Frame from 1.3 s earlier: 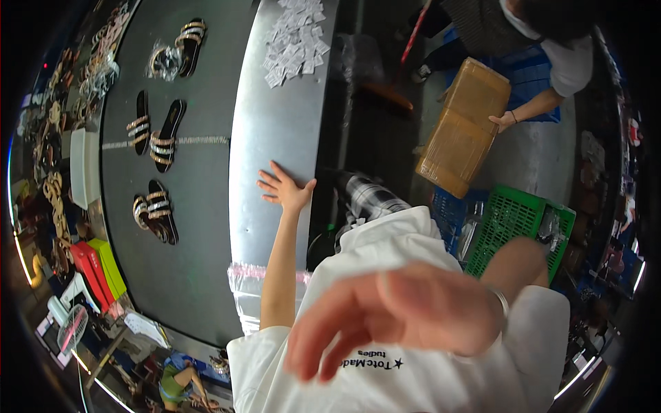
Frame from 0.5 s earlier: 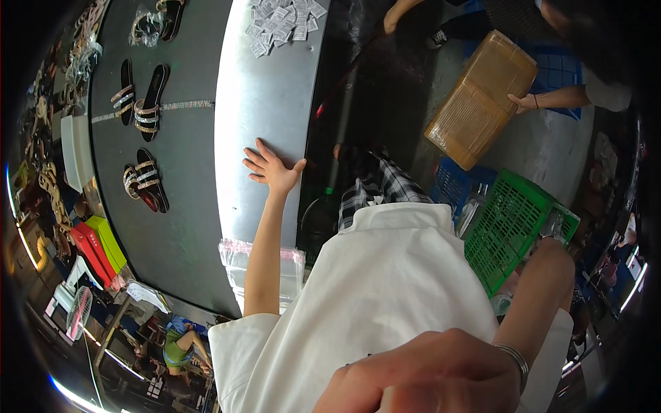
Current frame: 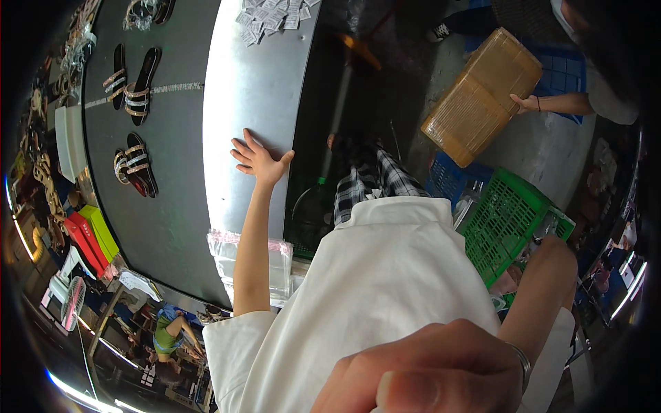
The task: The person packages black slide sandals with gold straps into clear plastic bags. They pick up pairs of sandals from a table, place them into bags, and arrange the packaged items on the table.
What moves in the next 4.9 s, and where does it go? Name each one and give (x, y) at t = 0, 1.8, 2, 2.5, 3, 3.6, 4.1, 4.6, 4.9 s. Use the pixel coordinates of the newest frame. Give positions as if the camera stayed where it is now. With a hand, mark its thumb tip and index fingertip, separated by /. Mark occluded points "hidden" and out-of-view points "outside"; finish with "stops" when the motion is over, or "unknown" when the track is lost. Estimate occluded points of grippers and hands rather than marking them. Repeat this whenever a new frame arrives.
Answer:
black slide sandal with gold and silver straps: (117, 77) (117, 77) (117, 77) (117, 77) (122, 121) (154, 113) (169, 145) (180, 186) (150, 197)
black slide sandal with gold and silver straps: (142, 88) (142, 88) (142, 88) (142, 88) (137, 80) (154, 68) (141, 104) (126, 173) (96, 197)
black slide sandal wrapped in clear plastic: (140, 13) (140, 13) (140, 13) (140, 13) (140, 13) outside (150, 78) (185, 158) (199, 183)
black slide sandal with gold and silver straps: (163, 8) (163, 8) (163, 8) (163, 8) (163, 8) outside (208, 66) (225, 97) (230, 92)
right hand: (486, 404)/(436, 397) (284, 37)/(271, 24) (256, 37)/(237, 26) (149, 59)/(126, 49) (142, 109)/(137, 107) outside (182, 54)/(178, 51) (215, 105)/(202, 100) (122, 168)/(110, 158)

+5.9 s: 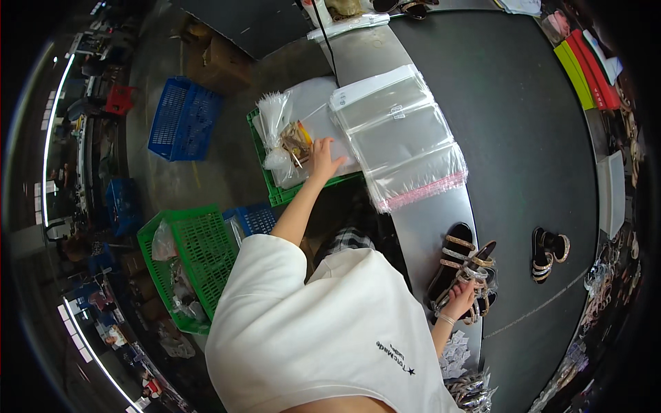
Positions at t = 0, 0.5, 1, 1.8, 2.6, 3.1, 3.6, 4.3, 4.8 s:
black slide sandal with gold and silver straps: (475, 273) (468, 276) (508, 295) (508, 295) (508, 295) (508, 295) (508, 295) (472, 267) (459, 263)
clear plastic bag: hidden (302, 122) (452, 228) (470, 245) (466, 248) (464, 251) (445, 240) (457, 226) (419, 216)
left hand: (339, 153)/(333, 144) (295, 120)/(295, 117) (468, 207)/(474, 211) (476, 215)/(479, 220) (479, 242)/(478, 243) (473, 241)/(476, 244) (446, 240)/(439, 244) (459, 228)/(445, 235) (432, 205)/(431, 213)
right hand: (474, 281)/(468, 280) (482, 267)/(482, 263) (468, 221)/(484, 215) (494, 265)/(491, 260) (472, 264)/(477, 262) (476, 265)/(478, 263) (439, 255)/(444, 255) (441, 276)/(448, 288) (428, 281)/(437, 284)

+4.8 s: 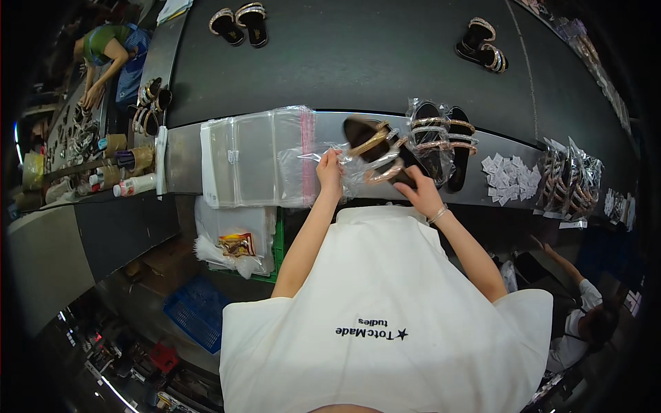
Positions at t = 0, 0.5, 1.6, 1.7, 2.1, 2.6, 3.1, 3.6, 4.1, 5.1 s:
black slide sandal with gold and silver straps: (380, 152) (369, 153) (337, 144) stops
black slide sandal with gold and silver straps: (475, 36) (475, 36) (475, 36) (475, 36) (493, 46) (487, 63) (413, 141) (409, 157) (394, 128) (389, 140)
black slide sandal with gold and silver straps: (485, 57) (485, 57) (485, 57) (485, 57) (516, 51) (507, 65) (444, 123) stops
clear plastic bag: (341, 165) (347, 129) (333, 134) stops
clear plastic bag: hidden hidden (391, 143) (390, 133) (397, 87) (357, 95) (361, 145) (367, 158) (392, 115) (389, 142)
left hand: (331, 150)/(340, 153) (368, 180)/(372, 175) (372, 111)/(376, 112) (367, 96)/(373, 103) (375, 76)/(376, 84) (331, 93)/(330, 100) (339, 127)/(346, 128) (363, 126)/(368, 126) (419, 172)/(425, 163) (390, 150)/(369, 118)
right hand: (399, 185)/(407, 176) (380, 175)/(383, 178) (403, 126)/(406, 124) (416, 117)/(420, 117) (477, 51)/(497, 67) (486, 93)/(499, 87) (424, 180)/(445, 157) (439, 194)/(449, 169) (409, 182)/(423, 162) (418, 185)/(423, 166)

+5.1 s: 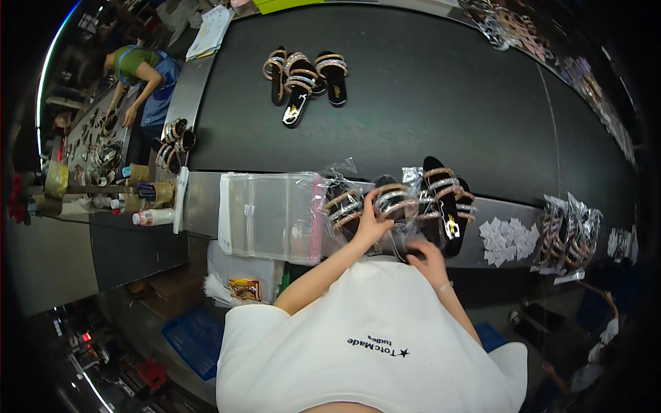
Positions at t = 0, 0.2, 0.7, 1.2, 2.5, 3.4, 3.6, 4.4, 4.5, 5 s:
black slide sandal with gold and silver straps: (393, 210) (409, 204) (410, 207) (410, 207) hidden hidden hidden hidden hidden hidden
black slide sandal with gold and silver straps: (442, 201) (444, 191) (446, 204) (452, 226) hidden hidden hidden hidden hidden hidden
black slide sandal with gold and silver straps: (277, 73) (277, 73) (283, 69) (287, 93) (377, 205) (317, 212) (358, 200) (377, 212) (375, 198) (375, 198)
black slide sandal with gold and silver straps: (299, 91) (299, 91) (307, 93) (317, 96) (430, 212) (435, 209) stops
clear plastic bag: (393, 212) (408, 210) (411, 209) (411, 209) hidden hidden hidden hidden hidden hidden
clear plastic bag: hidden hidden hidden hidden hidden hidden hidden (215, 277) (209, 275) (313, 241)
left hand: (393, 221)/(377, 190) (395, 231)/(394, 203) (311, 105)/(289, 93) (334, 128)/(305, 115) (365, 234)/(360, 236) (309, 259)/(300, 247) (265, 262)/(259, 261) (212, 291)/(216, 283) (209, 286)/(213, 276) (304, 228)/(306, 221)
right hand: (415, 253)/(422, 236) (441, 226)/(455, 207) (443, 241)/(453, 235) (467, 247)/(473, 245) (427, 250)/(425, 225) (335, 235)/(333, 216) (369, 228)/(372, 212) (380, 224)/(382, 216) (352, 232)/(352, 223) (321, 233)/(327, 223)

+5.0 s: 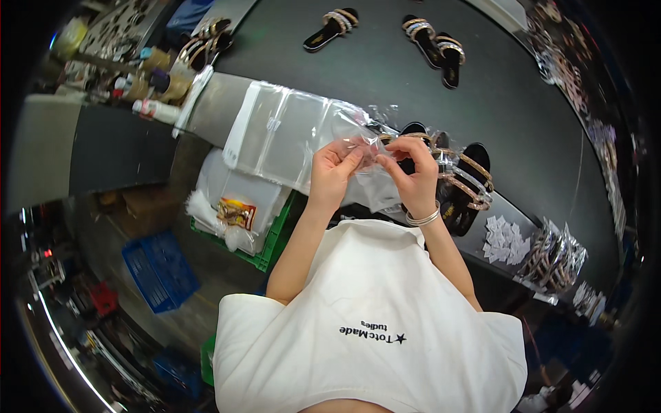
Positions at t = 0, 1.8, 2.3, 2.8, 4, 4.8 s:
black slide sandal with gold and silver straps: (422, 38) (422, 38) (422, 38) (422, 38) (479, 58) (459, 137)
black slide sandal with gold and silver straps: (415, 147) (439, 159) (402, 173) (413, 151) (415, 151) hidden
clear plastic bag: (367, 165) (368, 158) (385, 140) (415, 150) (415, 151) hidden
clear plastic bag: hidden hidden hidden hidden (352, 110) (397, 153)
left hand: (360, 149)/(365, 142) (364, 145)/(371, 152) (405, 187)/(409, 182) (426, 219)/(433, 212) (347, 101)/(329, 79) (393, 130)/(401, 144)
right hand: (379, 159)/(389, 150) (430, 205)/(433, 194) (418, 212)/(417, 203) (422, 192)/(426, 182) (472, 89)/(474, 88) (438, 181)/(452, 165)

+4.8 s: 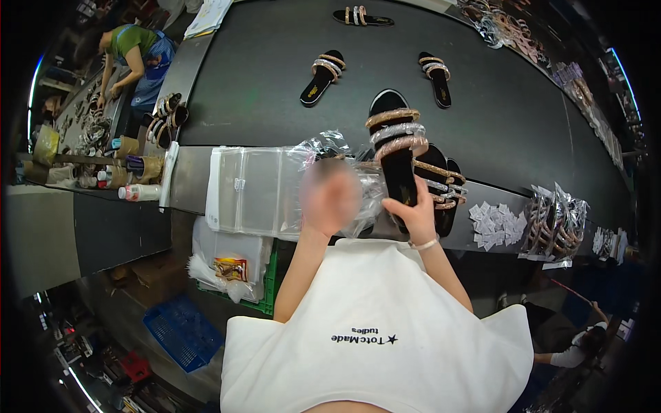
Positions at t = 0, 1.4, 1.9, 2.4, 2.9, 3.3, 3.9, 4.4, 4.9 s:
black slide sandal with gold and silver straps: (398, 150) (393, 174) (385, 174) (380, 172) (380, 172) (380, 172) (380, 172) (380, 172) hidden
black slide sandal with gold and silver straps: (436, 77) (436, 77) (454, 80) (462, 122) (421, 169) (421, 169) (421, 169) hidden hidden
black slide sandal with gold and silver straps: (323, 76) (323, 76) (323, 76) (323, 76) (323, 76) (364, 59) (363, 56) (426, 133) (368, 192)
black slide sandal with gold and silver straps: (362, 18) (362, 18) (362, 18) (362, 18) (362, 18) (362, 18) (429, 33) (487, 120) (351, 232)
clear plastic bag: (341, 186) (389, 178) (380, 177) (372, 183) (372, 183) (372, 183) (372, 183) (372, 183) hidden
left hand: (330, 167)/(340, 178) (384, 201)/(368, 158) (374, 202)/(368, 176) (328, 183)/(313, 171) (339, 132)/(323, 119) (357, 117)/(340, 102) (357, 106)/(344, 95) (425, 213)/(408, 187) (407, 221)/(388, 209)
right hand: (388, 200)/(400, 179) (388, 219)/(398, 200) (453, 103)/(467, 95) (454, 166)/(467, 151) (450, 209)/(456, 213) (398, 43)/(411, 34) (455, 83)/(457, 86) (506, 188)/(511, 173) (413, 193)/(416, 173)

